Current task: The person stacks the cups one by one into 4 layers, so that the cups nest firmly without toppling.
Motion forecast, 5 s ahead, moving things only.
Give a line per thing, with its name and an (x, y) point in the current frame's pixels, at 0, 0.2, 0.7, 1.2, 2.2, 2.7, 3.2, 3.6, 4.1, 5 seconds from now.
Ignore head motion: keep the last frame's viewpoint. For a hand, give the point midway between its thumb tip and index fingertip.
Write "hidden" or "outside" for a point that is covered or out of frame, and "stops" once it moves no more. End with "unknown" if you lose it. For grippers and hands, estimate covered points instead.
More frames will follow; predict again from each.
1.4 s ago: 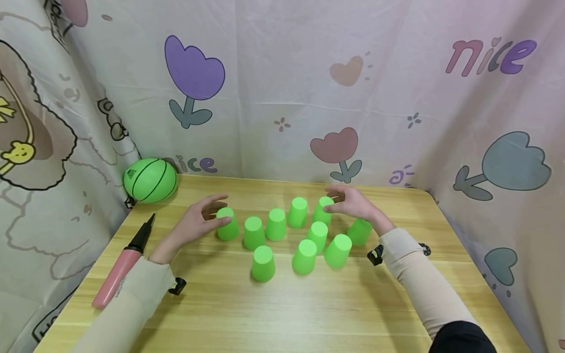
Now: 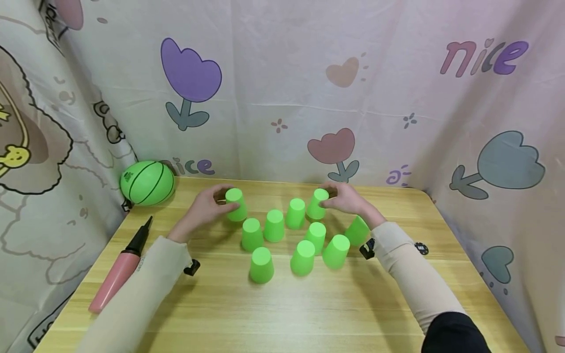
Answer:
green plastic cup: (236, 205) (241, 197) (254, 184) (259, 184) (272, 186) stops
green plastic cup: (318, 204) (316, 199) (314, 186) (308, 185) (299, 187) stops
left hand: (230, 197) (235, 190) (250, 176) (256, 176) (269, 179) (270, 179) (266, 175) (261, 179) (250, 212) (252, 234)
right hand: (314, 197) (312, 192) (310, 180) (304, 178) (293, 182) (289, 179) (316, 174) (346, 189) (361, 216) (360, 224)

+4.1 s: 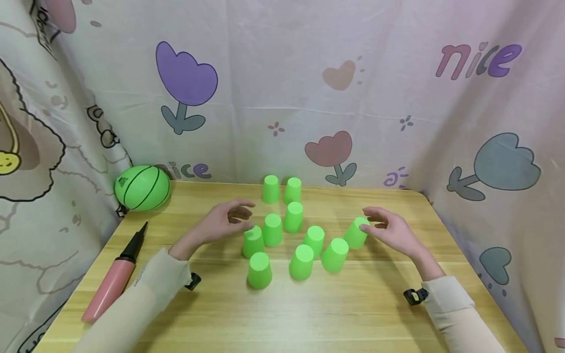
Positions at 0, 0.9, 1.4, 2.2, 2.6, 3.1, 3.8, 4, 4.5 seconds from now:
green plastic cup: (253, 240) (253, 240) (248, 219) (250, 194) (250, 191) stops
green plastic cup: (357, 232) (357, 234) (358, 233) (357, 234) (358, 234) (357, 233) (358, 233) (358, 233) (347, 219)
left hand: (247, 216) (249, 238) (243, 214) (243, 185) (242, 182) (242, 182) (238, 178) (233, 177) (236, 190)
right hand: (359, 219) (358, 227) (358, 228) (358, 228) (358, 228) (358, 228) (357, 228) (358, 228) (347, 213)

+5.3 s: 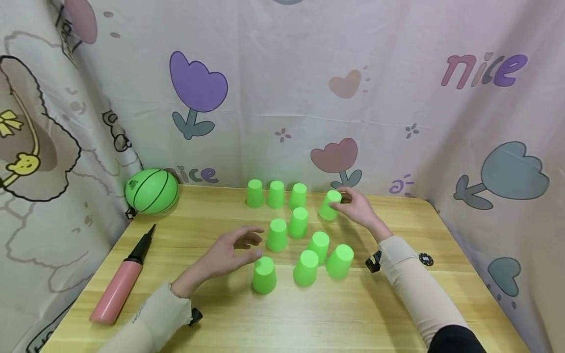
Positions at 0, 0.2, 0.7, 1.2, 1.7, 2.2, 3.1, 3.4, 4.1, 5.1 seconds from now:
green plastic cup: (330, 205) (327, 202) (322, 200) (319, 198) stops
green plastic cup: (264, 275) (264, 275) (264, 275) (265, 275) (265, 276) (265, 276) (249, 219) (255, 203) (259, 181) (264, 174)
left hand: (256, 243) (259, 252) (261, 266) (263, 273) (262, 274) (262, 276) (244, 216) (250, 198) (255, 177) (258, 168)
right hand: (329, 197) (326, 195) (319, 193) (315, 191) (313, 192) (313, 191) (332, 200) (338, 215) (342, 242) (335, 260)

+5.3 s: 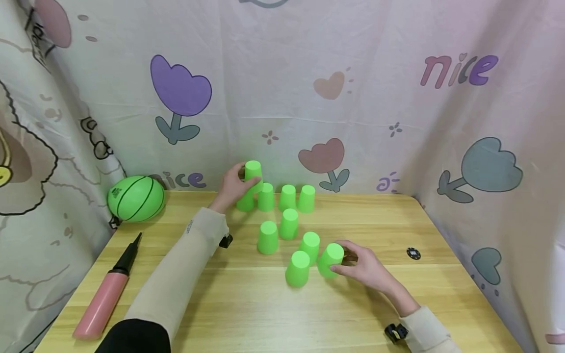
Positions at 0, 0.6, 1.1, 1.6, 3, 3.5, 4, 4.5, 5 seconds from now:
green plastic cup: (330, 261) (330, 260) (331, 260) (331, 253) (315, 192) (305, 182) (302, 180) stops
left hand: (248, 170) (249, 169) (249, 169) (244, 166) (251, 224) (259, 235) (264, 234) stops
right hand: (326, 260) (326, 260) (326, 259) (328, 251) (311, 188) (301, 178) (297, 174) stops

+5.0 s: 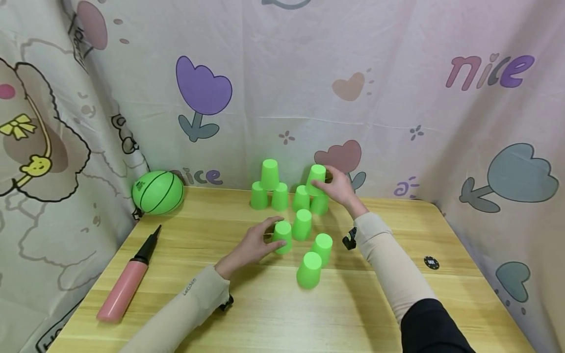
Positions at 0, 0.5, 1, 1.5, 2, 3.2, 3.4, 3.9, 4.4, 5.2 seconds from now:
green plastic cup: (282, 236) (282, 235) (281, 217) (288, 193) (291, 185) (295, 178) stops
left hand: (280, 233) (278, 232) (278, 211) (286, 186) (289, 177) (291, 169) (291, 169) (291, 167) (291, 166) (293, 160)
right hand: (311, 174) (317, 174) (327, 192) (321, 220) (319, 236) (317, 244) stops

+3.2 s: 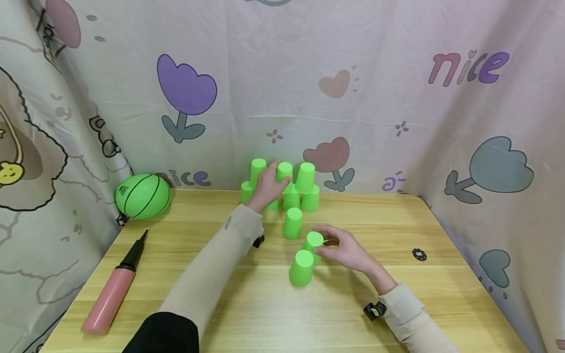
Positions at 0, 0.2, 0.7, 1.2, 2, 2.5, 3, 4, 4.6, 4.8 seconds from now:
green plastic cup: (313, 246) (313, 246) (313, 246) (313, 245) (314, 245) (315, 231) (314, 199) (300, 155) stops
left hand: (280, 168) (280, 168) (280, 165) (280, 165) (281, 159) (275, 182) (283, 229) (297, 266) (300, 269) (301, 269)

